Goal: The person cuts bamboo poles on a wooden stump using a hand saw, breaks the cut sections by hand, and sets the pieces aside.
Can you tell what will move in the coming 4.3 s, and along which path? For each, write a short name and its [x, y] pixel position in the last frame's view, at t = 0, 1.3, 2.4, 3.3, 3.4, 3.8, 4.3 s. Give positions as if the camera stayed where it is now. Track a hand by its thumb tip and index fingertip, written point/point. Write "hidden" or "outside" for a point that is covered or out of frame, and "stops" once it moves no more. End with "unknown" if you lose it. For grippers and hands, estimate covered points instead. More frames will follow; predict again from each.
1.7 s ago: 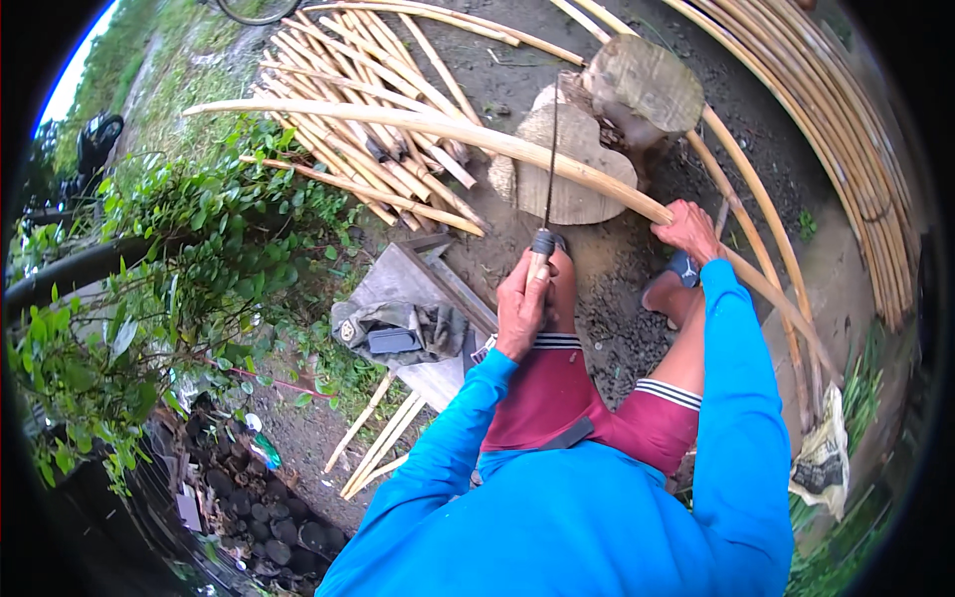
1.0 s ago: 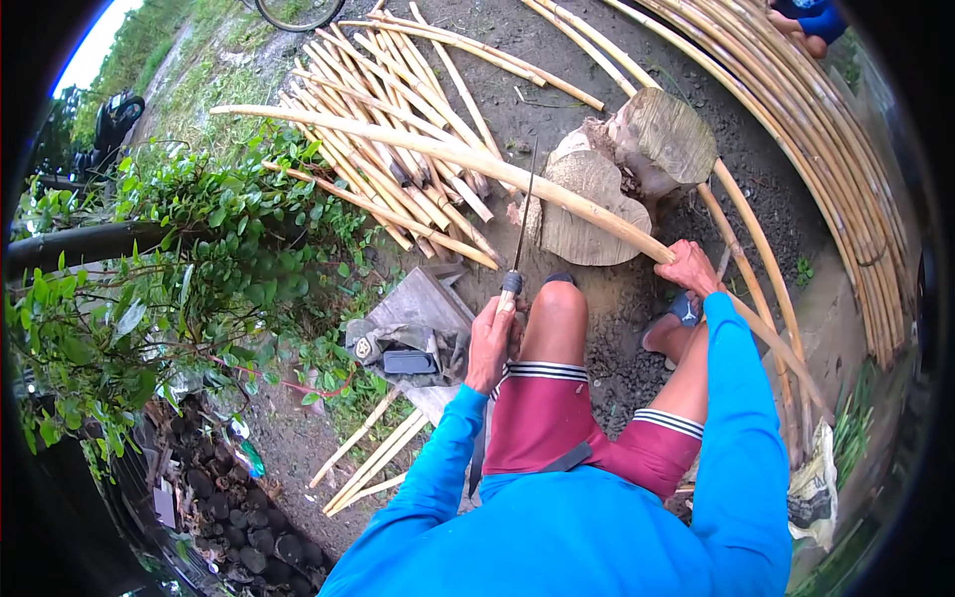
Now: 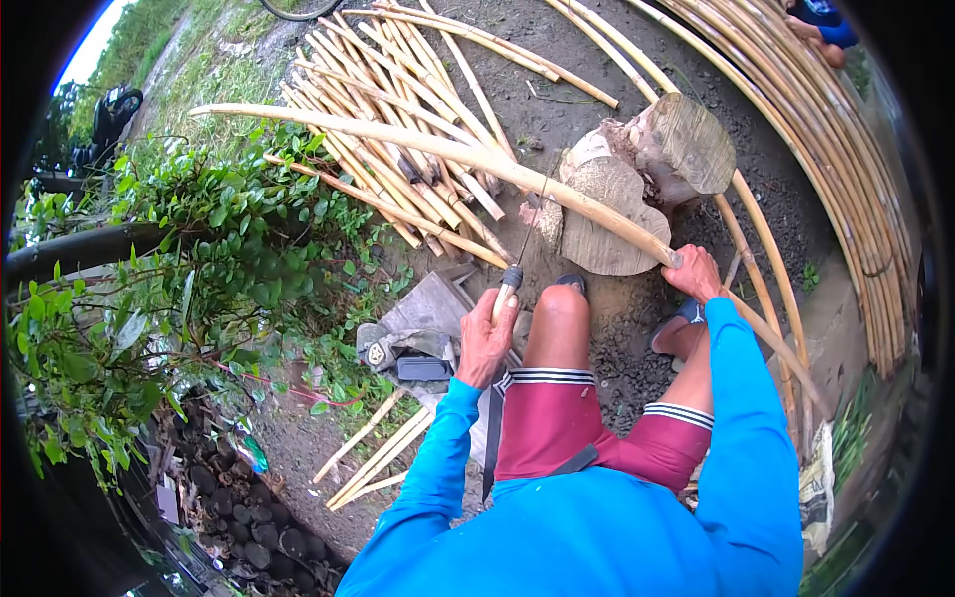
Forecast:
hand saw with wooden handle: [516, 266] [520, 272] [515, 286] [529, 254] [513, 291] [522, 254] [541, 226]
left hand: [513, 299]/[509, 301] [521, 287]/[508, 305] [518, 299]/[507, 315] [527, 283]/[515, 298] [515, 305]/[506, 317] [522, 283]/[510, 297] [528, 266]/[516, 278]

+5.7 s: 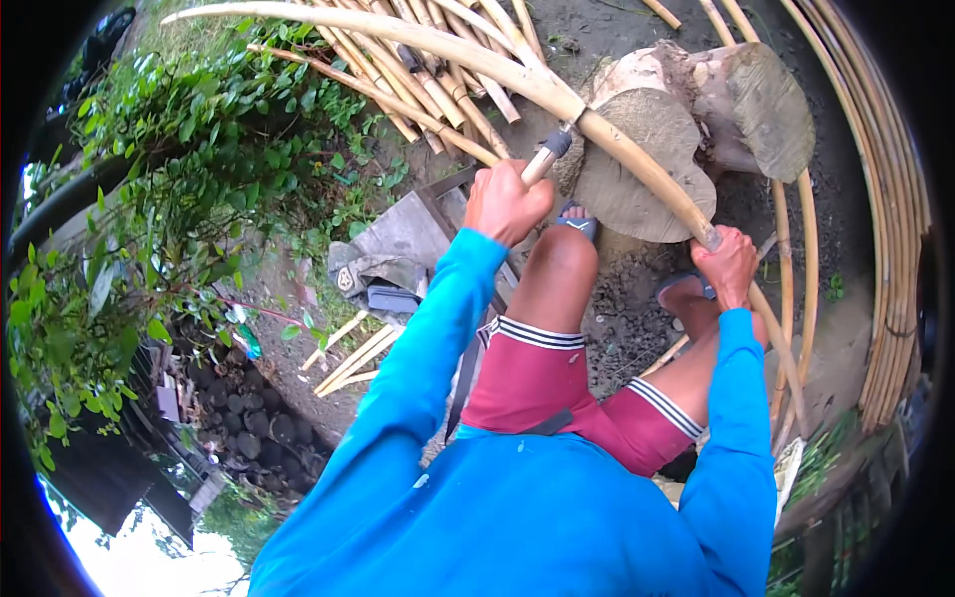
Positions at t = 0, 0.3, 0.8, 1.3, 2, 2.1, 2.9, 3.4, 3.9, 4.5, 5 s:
hand saw with wooden handle: [563, 139] [540, 177] [568, 148] [558, 149] [545, 162] [565, 142] [493, 232] [547, 144] [544, 176] [558, 168] [516, 218]
long bamboo pole: [603, 133] [612, 136] [616, 137] [604, 141] [607, 132] [608, 138] [596, 132] [603, 121] [594, 154] [610, 138] [608, 133]
left hand: [537, 193]/[523, 200] [508, 236]/[498, 240] [539, 206]/[522, 209] [543, 194]/[527, 195] [523, 221]/[508, 228] [537, 201]/[520, 208] [490, 261]/[485, 266] [525, 204]/[504, 212] [532, 224]/[514, 234] [545, 214]/[526, 217] [502, 262]/[489, 269]

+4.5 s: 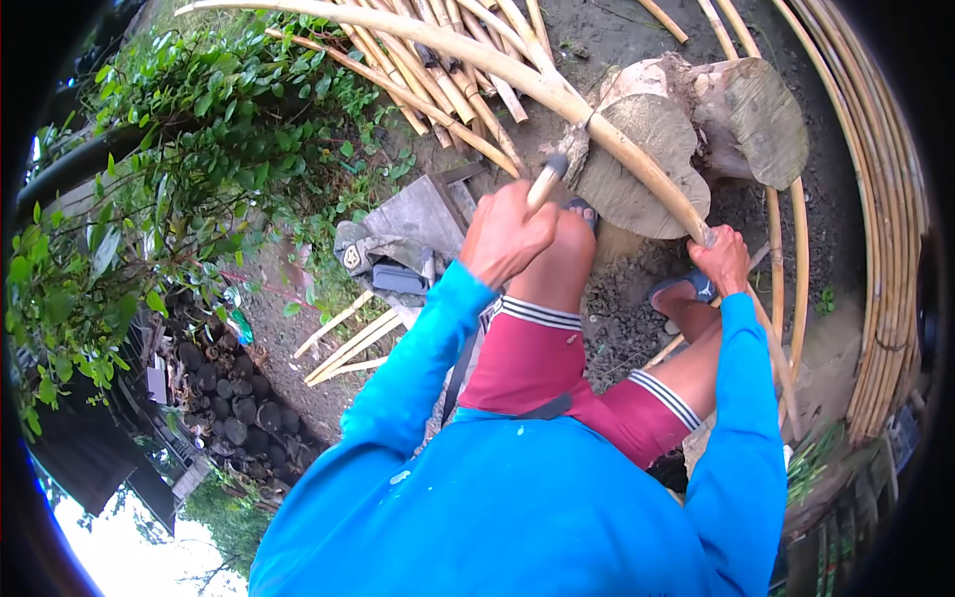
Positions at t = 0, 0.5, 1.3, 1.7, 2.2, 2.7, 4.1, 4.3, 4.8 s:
hand saw with wooden handle: [560, 160] [518, 204] [521, 186] [553, 146] [571, 139] [551, 159] [558, 147] [562, 144] [550, 145]
long bamboo pole: [609, 137] [608, 132] [571, 169] [607, 131] [614, 138] [602, 146] [605, 131] [616, 127] [622, 123]
left hand: [546, 201]/[528, 205] [504, 244]/[491, 252] [512, 232]/[495, 240] [536, 191]/[521, 197] [549, 193]/[528, 195] [538, 206]/[519, 213] [542, 190]/[527, 190] [547, 187]/[531, 179] [528, 200]/[510, 207]
right hand: [697, 241]/[706, 238] [696, 239]/[704, 240] [678, 253]/[687, 251] [695, 244]/[706, 243] [698, 247]/[706, 245] [697, 253]/[706, 251] [692, 239]/[710, 235] stops

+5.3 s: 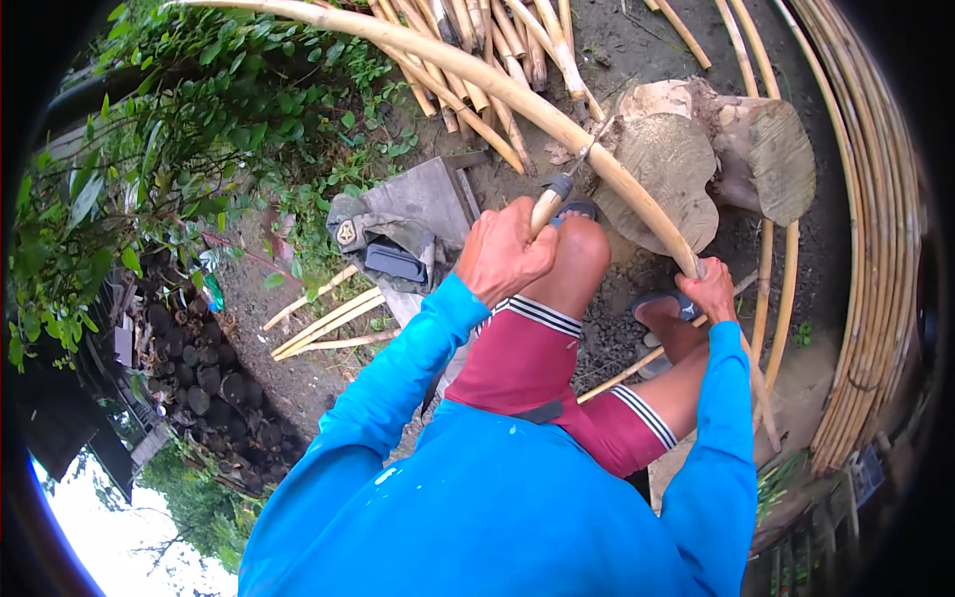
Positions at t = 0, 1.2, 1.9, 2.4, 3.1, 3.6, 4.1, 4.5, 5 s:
hand saw with wooden handle: [564, 181] [612, 134] [539, 164] [551, 170] [579, 162] [579, 161] [577, 163] [575, 166] [571, 172]
long bamboo pole: [610, 170] [628, 168] [617, 126] [630, 138] [629, 162] stops
left hand: [546, 229]/[522, 236] [595, 169]/[581, 172] [521, 196]/[524, 213] [531, 207]/[525, 209] [565, 188]/[547, 193] [566, 192]/[550, 196] [554, 200]/[540, 202] [550, 206]/[535, 210] [543, 210]/[525, 216]
right hand: [684, 274]/[694, 277] [684, 262]/[695, 259] [694, 267]/[704, 274] [697, 257]/[705, 256] [692, 264]/[700, 261] stops

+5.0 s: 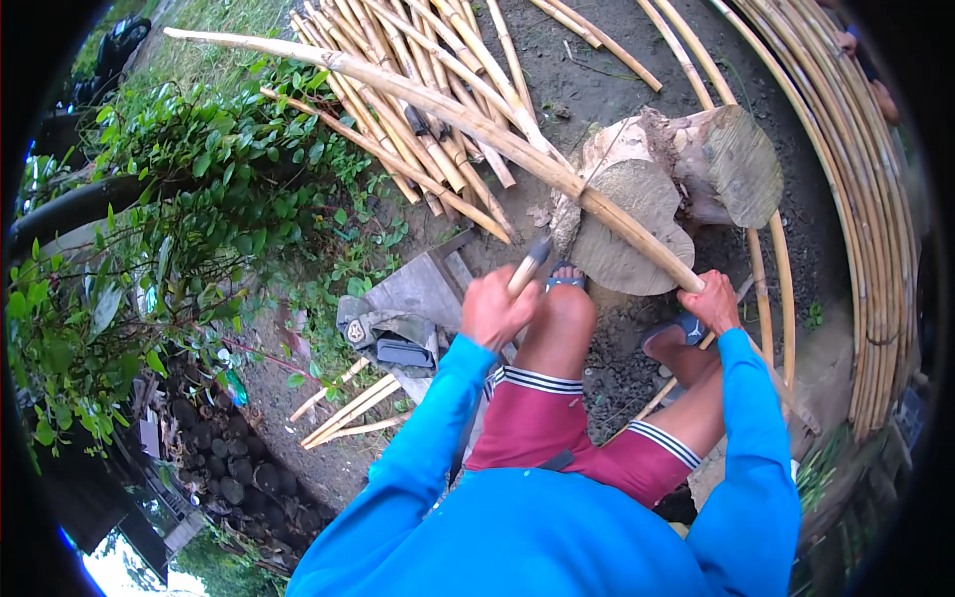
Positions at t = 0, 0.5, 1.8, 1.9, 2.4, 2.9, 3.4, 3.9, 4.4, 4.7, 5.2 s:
hand saw with wooden handle: [545, 240] [520, 283] [542, 253] [513, 283] [556, 207] [534, 263] [527, 270] [551, 213] [517, 296] [531, 276] [548, 243]
left hand: [526, 283]/[512, 291] [516, 306]/[506, 314] [521, 286]/[509, 290] [512, 307]/[502, 312] [533, 260]/[524, 266] [517, 304]/[506, 307] [519, 300]/[513, 304] [537, 269]/[525, 273] [509, 320]/[508, 320] [518, 311]/[509, 316] [528, 277]/[521, 279]

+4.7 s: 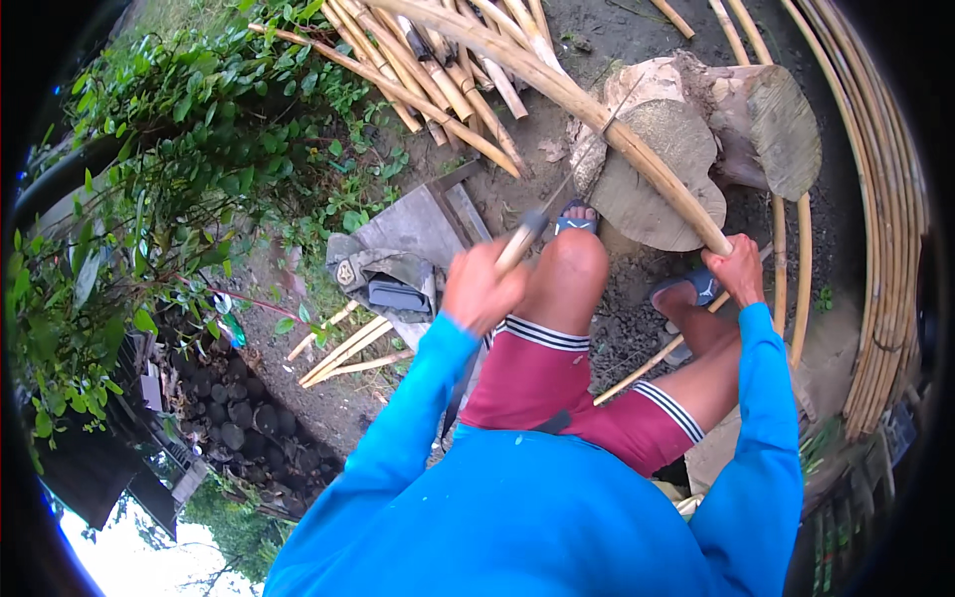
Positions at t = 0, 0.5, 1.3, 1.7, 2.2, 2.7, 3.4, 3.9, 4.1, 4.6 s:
hand saw with wooden handle: [539, 216] [559, 180] [566, 143] [517, 195] [388, 259] [478, 254] [420, 507] [373, 428] [362, 413] [316, 428]
long bamboo pole: [627, 143] [624, 136] [611, 133] [694, 208] [725, 255] [772, 235] [328, 416] [398, 429] [392, 412] [324, 396]
left hand: [522, 255]/[512, 261] [535, 217]/[526, 219] [539, 205]/[525, 207] [515, 259]/[504, 261] [422, 309]/[416, 312] [515, 304]/[515, 299] [377, 487]/[408, 493] [358, 433]/[352, 412] [345, 423]/[343, 405] [333, 420]/[338, 415]
right hand: [706, 249]/[713, 250] [703, 247]/[711, 247] [701, 242]/[708, 243] [705, 241]/[714, 236] [728, 288]/[745, 279] [738, 303]/[755, 291] [232, 541]/[194, 493] [560, 469]/[548, 443] [490, 448]/[488, 427] [439, 445]/[442, 426]

